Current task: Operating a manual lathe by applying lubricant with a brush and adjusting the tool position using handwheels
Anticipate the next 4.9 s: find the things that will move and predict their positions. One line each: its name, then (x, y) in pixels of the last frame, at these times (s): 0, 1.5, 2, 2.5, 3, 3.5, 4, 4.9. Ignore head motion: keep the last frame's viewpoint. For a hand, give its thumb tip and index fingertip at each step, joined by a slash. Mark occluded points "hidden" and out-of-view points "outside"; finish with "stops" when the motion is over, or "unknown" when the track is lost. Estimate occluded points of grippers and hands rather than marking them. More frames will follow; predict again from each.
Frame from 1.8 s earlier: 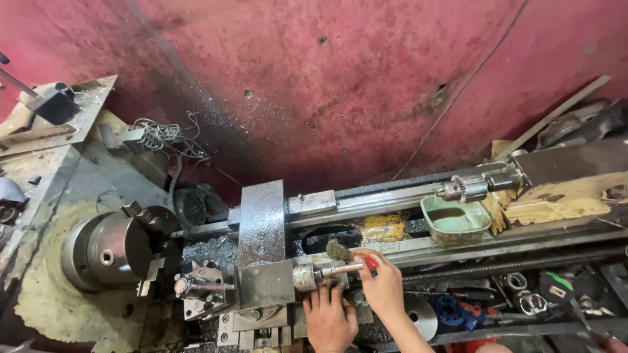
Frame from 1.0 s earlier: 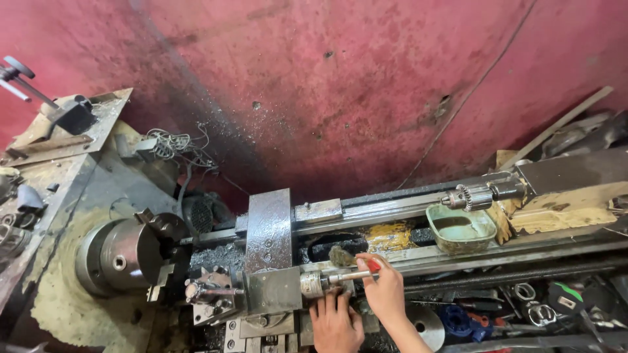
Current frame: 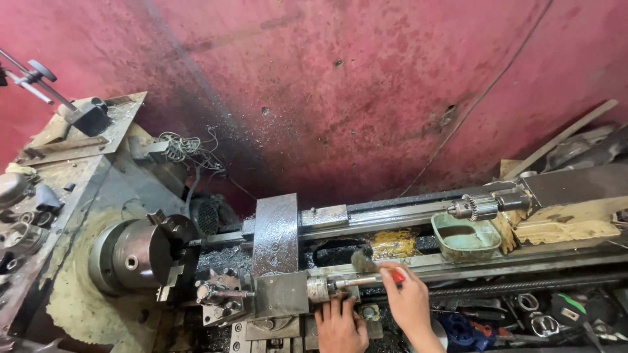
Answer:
red-handled paintbrush: (378, 269) (430, 267) (387, 269) (388, 269) (413, 267) (365, 269) (448, 266) (389, 269)
right hand: (383, 274)/(379, 270) (434, 270)/(432, 268) (392, 273)/(388, 272) (393, 273)/(389, 268) (419, 271)/(415, 268) (370, 276)/(365, 269) (455, 270)/(455, 264) (396, 269)/(391, 269)

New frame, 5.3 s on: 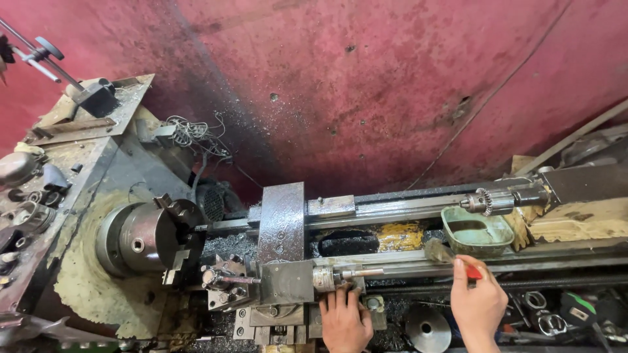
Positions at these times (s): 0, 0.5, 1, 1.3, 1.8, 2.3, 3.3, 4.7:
red-handled paintbrush: (452, 261) (378, 266) (420, 266) (409, 262) (371, 261) (446, 263) (450, 268) (461, 272)
right hand: (461, 263)/(461, 259) (386, 271)/(381, 266) (425, 266)/(423, 267) (411, 265)/(413, 263) (378, 263)/(373, 261) (454, 267)/(453, 263) (458, 271)/(458, 267) (464, 278)/(464, 271)

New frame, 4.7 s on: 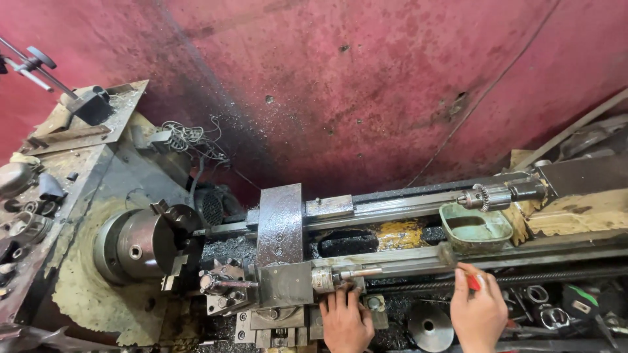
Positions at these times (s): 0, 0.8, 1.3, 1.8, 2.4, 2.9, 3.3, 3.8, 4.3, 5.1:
red-handled paintbrush: (458, 268) (408, 263) (417, 265) (419, 266) (420, 264) (411, 266) (367, 253) (428, 264) (449, 264) (446, 263)
right hand: (462, 273)/(462, 266) (412, 269)/(410, 263) (423, 269)/(421, 264) (424, 271)/(422, 267) (426, 270)/(424, 263) (414, 272)/(411, 267) (374, 253)/(367, 251) (435, 268)/(433, 265) (456, 269)/(454, 263) (450, 268)/(449, 262)

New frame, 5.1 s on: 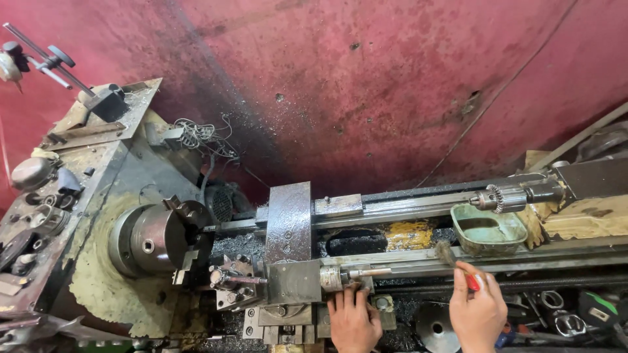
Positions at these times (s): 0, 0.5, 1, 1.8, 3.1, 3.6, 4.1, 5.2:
red-handled paintbrush: (456, 266) (442, 268) (443, 267) (444, 266) (417, 265) (416, 260) (426, 258) (427, 250)
right hand: (460, 271)/(459, 266) (446, 274)/(445, 266) (446, 272)/(445, 266) (446, 269)/(446, 268) (420, 269)/(417, 269) (423, 266)/(417, 263) (431, 260)/(425, 257) (433, 252)/(427, 248)

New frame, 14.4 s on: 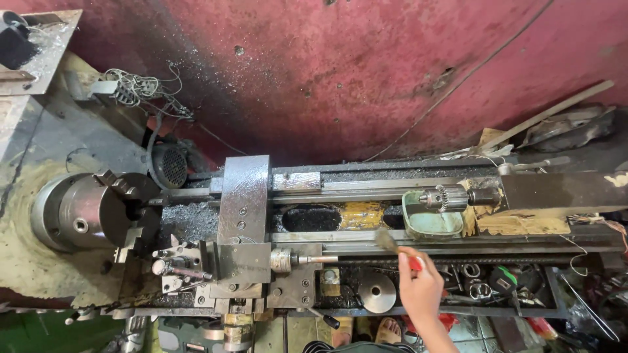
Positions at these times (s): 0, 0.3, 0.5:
red-handled paintbrush: (398, 251) (387, 251) (377, 254)
right hand: (402, 256)/(398, 250) (388, 259)/(386, 251) (384, 262)/(379, 254)

